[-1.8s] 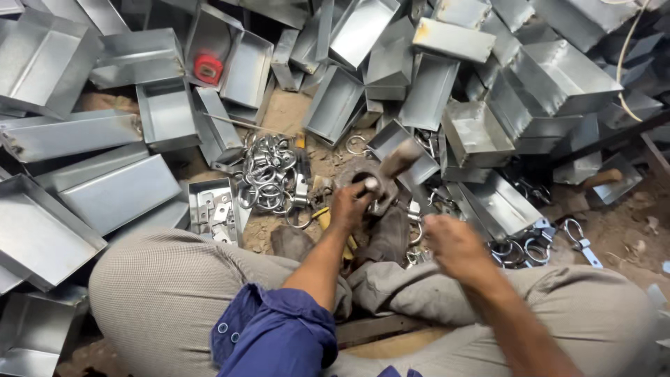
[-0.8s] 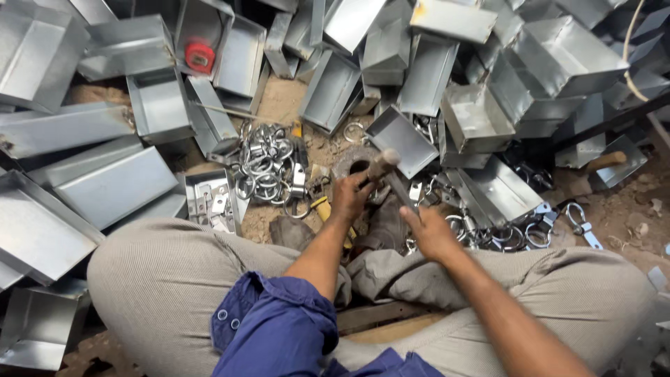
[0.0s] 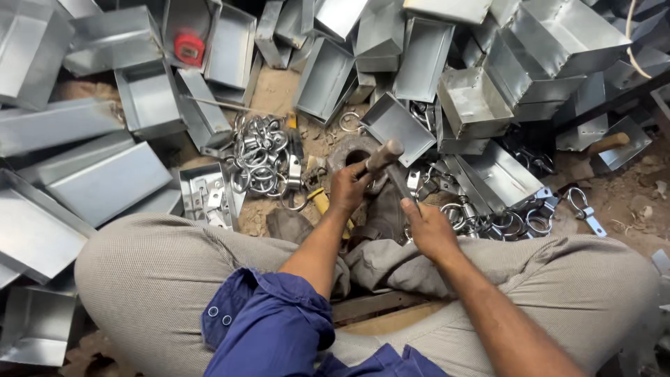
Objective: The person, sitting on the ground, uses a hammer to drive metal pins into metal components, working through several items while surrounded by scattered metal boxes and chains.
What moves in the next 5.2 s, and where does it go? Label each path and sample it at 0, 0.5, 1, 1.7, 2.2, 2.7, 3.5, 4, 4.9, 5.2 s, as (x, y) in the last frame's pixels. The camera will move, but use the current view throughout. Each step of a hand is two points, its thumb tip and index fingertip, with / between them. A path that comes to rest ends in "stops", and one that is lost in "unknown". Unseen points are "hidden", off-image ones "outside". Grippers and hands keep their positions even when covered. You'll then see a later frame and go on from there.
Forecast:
steel-handled hammer: (403, 186) (451, 162) (438, 155) (410, 177) (413, 189) (383, 195) (410, 161) (370, 187) (390, 194) (402, 198)
steel punch: (364, 176) (372, 166) (365, 161) (374, 171) (342, 166) (315, 169) stops
small folded metal bracket: hidden hidden hidden hidden (365, 176) (352, 180) (351, 174) hidden hidden hidden
left hand: (377, 169)/(374, 155) (373, 174)/(371, 158) (374, 168)/(371, 155) (381, 179)/(378, 165) (338, 151)/(338, 151) (353, 180)/(332, 184) (348, 178)/(334, 180) (324, 161)/(333, 186) (353, 185)/(333, 189) (346, 199)/(347, 202)
right hand: (407, 196)/(414, 220) (437, 193)/(429, 208) (432, 186)/(429, 200) (412, 195)/(421, 206) (410, 201)/(408, 220) (377, 206)/(383, 223) (405, 178)/(404, 196) (376, 202)/(381, 218) (383, 198)/(383, 212) (389, 205)/(393, 216)

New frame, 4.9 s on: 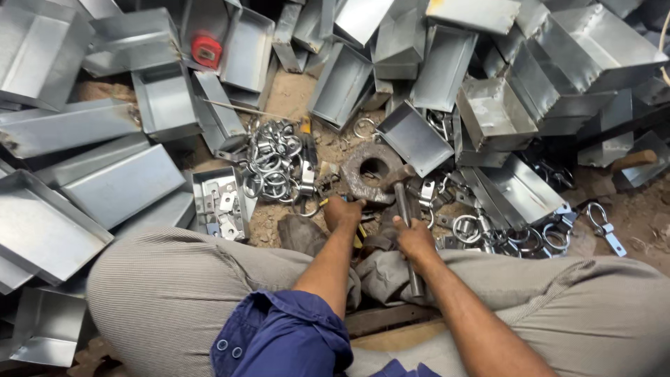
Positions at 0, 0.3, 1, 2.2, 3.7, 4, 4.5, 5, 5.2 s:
steel-handled hammer: (404, 213) (416, 217) (411, 226) hidden (406, 224) (410, 225) (415, 219) (441, 209) (429, 218)
handful of small metal brackets: hidden hidden hidden (171, 332) (199, 319) (25, 321) (378, 198) (366, 225) (368, 227)
left hand: (366, 202)/(346, 205) (358, 215)/(359, 218) (354, 206)/(353, 208) (156, 279)/(162, 285) (193, 334)/(193, 311) (117, 293)/(103, 283) (389, 210)/(376, 197) (371, 223)/(357, 221) (372, 216)/(361, 216)
right hand: (397, 216)/(397, 230) (403, 224)/(406, 234) (398, 226)/(401, 235) (388, 222)/(389, 226) (388, 233)/(396, 239) (394, 230)/(401, 237) (402, 222)/(404, 233) (426, 233)/(428, 237) (418, 234)/(420, 245)

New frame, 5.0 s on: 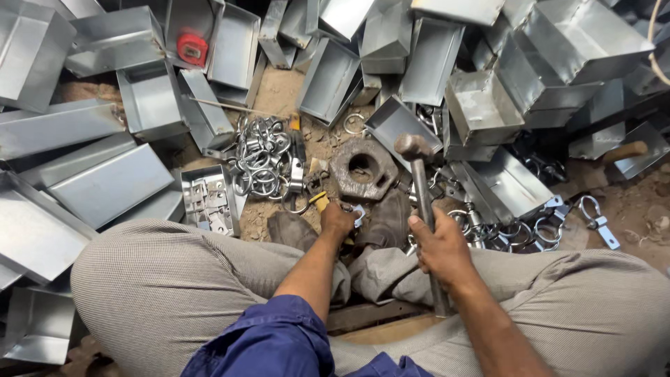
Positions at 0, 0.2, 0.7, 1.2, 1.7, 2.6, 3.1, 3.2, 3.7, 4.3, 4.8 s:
steel-handled hammer: (423, 194) (413, 203) (410, 205) (408, 202) (418, 194) (415, 178) (387, 200) (385, 196) (397, 189) (398, 195) (395, 195)
left hand: (361, 212)/(347, 211) (361, 206)/(351, 206) (360, 208)/(354, 204) (363, 190)/(363, 177) (362, 182)/(367, 177) (328, 167)/(319, 159) (334, 184)/(330, 171) (345, 191)/(346, 172) (351, 192)/(358, 190) (347, 195)/(351, 187) (346, 209)/(349, 210)
right hand: (409, 218)/(412, 222) (402, 220)/(406, 231) (399, 220)/(401, 228) (405, 210)/(399, 221) (417, 203)/(406, 214) (416, 195)/(409, 217) (388, 206)/(403, 224) (389, 203)/(399, 226) (398, 194)/(398, 215) (396, 198)/(397, 220) (392, 200)/(395, 220)

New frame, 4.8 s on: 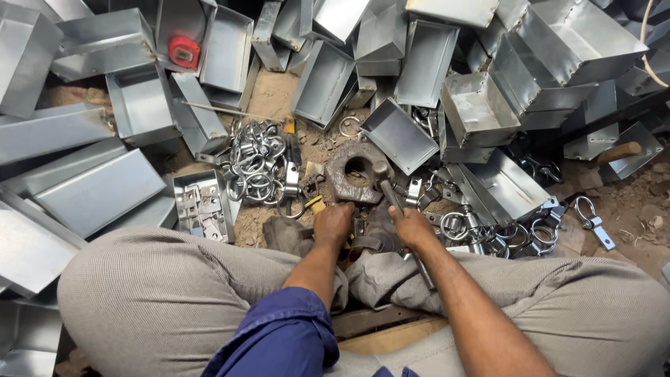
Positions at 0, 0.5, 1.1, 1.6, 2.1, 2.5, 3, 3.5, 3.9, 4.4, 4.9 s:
steel-handled hammer: (394, 201) (393, 201) (398, 206) (396, 206) (382, 203) (390, 194) (401, 195) (401, 181) (385, 202) (440, 181) (433, 190)
steel punch: (312, 182) (312, 182) hidden hidden hidden hidden hidden hidden hidden hidden (368, 168)
small folded metal bracket: hidden (353, 203) (362, 192) (361, 193) (353, 188) (363, 187) (357, 189) (356, 192) (356, 192) (365, 194) hidden
left hand: (344, 214)/(347, 215) (355, 204)/(358, 195) (356, 189)/(354, 178) (352, 202)/(359, 183) (338, 186)/(336, 169) (350, 200)/(362, 185) (360, 195)/(358, 183) (351, 180)/(350, 173) (342, 196)/(341, 178) (358, 198)/(362, 184) (379, 173)/(376, 157)
right hand: (391, 206)/(394, 226) (391, 206)/(393, 226) (394, 209)/(394, 228) (392, 211)/(395, 232) (384, 208)/(396, 227) (394, 202)/(397, 222) (402, 203)/(400, 224) (404, 190)/(406, 208) (387, 209)/(394, 223) (442, 192)/(430, 213) (429, 205)/(422, 221)

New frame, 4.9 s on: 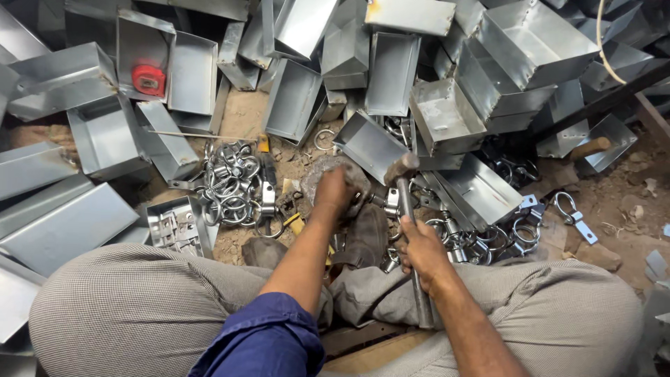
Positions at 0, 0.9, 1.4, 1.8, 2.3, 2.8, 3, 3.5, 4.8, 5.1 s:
steel-handled hammer: (406, 204) (404, 201) (409, 201) (407, 200) (404, 199) (402, 199) (405, 193) (382, 189) (546, 112) (373, 199)
steel punch: (347, 181) (343, 172) (349, 168) (351, 168) (345, 165) (350, 165) (354, 168) (355, 177) (343, 183) (335, 185)
left hand: (355, 188)/(352, 171) (355, 177)/(348, 175) (362, 172)/(358, 161) (363, 172)/(357, 159) (358, 169)/(354, 159) (363, 172)/(360, 159) (366, 177)/(366, 164) (366, 184)/(366, 173) (351, 191)/(347, 179) (347, 196)/(344, 185)
right hand: (404, 220)/(398, 236) (401, 210)/(394, 227) (405, 212)/(397, 228) (403, 210)/(396, 227) (400, 212)/(393, 227) (399, 212)/(392, 227) (405, 205)/(396, 223) (389, 196)/(392, 212) (513, 163)/(493, 185) (376, 214)/(385, 237)

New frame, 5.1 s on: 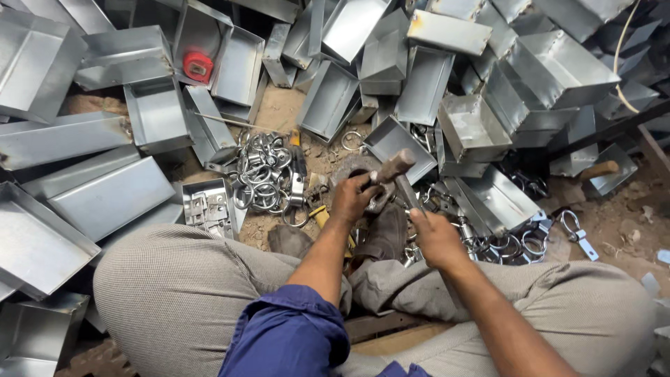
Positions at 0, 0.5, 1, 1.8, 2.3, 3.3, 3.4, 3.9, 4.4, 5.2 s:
steel-handled hammer: (409, 196) (503, 169) (580, 174) (401, 208) (451, 190) (408, 209) (408, 213) (416, 211) (415, 208) (394, 217)
steel punch: (371, 182) (374, 195) (371, 193) (364, 194) (375, 193) (371, 193) (370, 196) (357, 185) (361, 187) (363, 199)
left hand: (382, 193)/(379, 183) (383, 202)/(380, 189) (377, 201)/(375, 189) (377, 199)/(376, 187) (382, 201)/(381, 189) (382, 198)/(379, 185) (381, 198)/(378, 185) (367, 189)/(365, 180) (369, 192)/(369, 184) (373, 197)/(372, 190)
right hand: (412, 210)/(417, 233) (433, 209)/(440, 209) (555, 188)/(521, 186) (410, 229)/(416, 239) (436, 225)/(436, 208) (414, 231)/(422, 247) (411, 230)/(421, 248) (419, 230)/(424, 250) (420, 229)/(425, 252) (401, 241)/(414, 258)

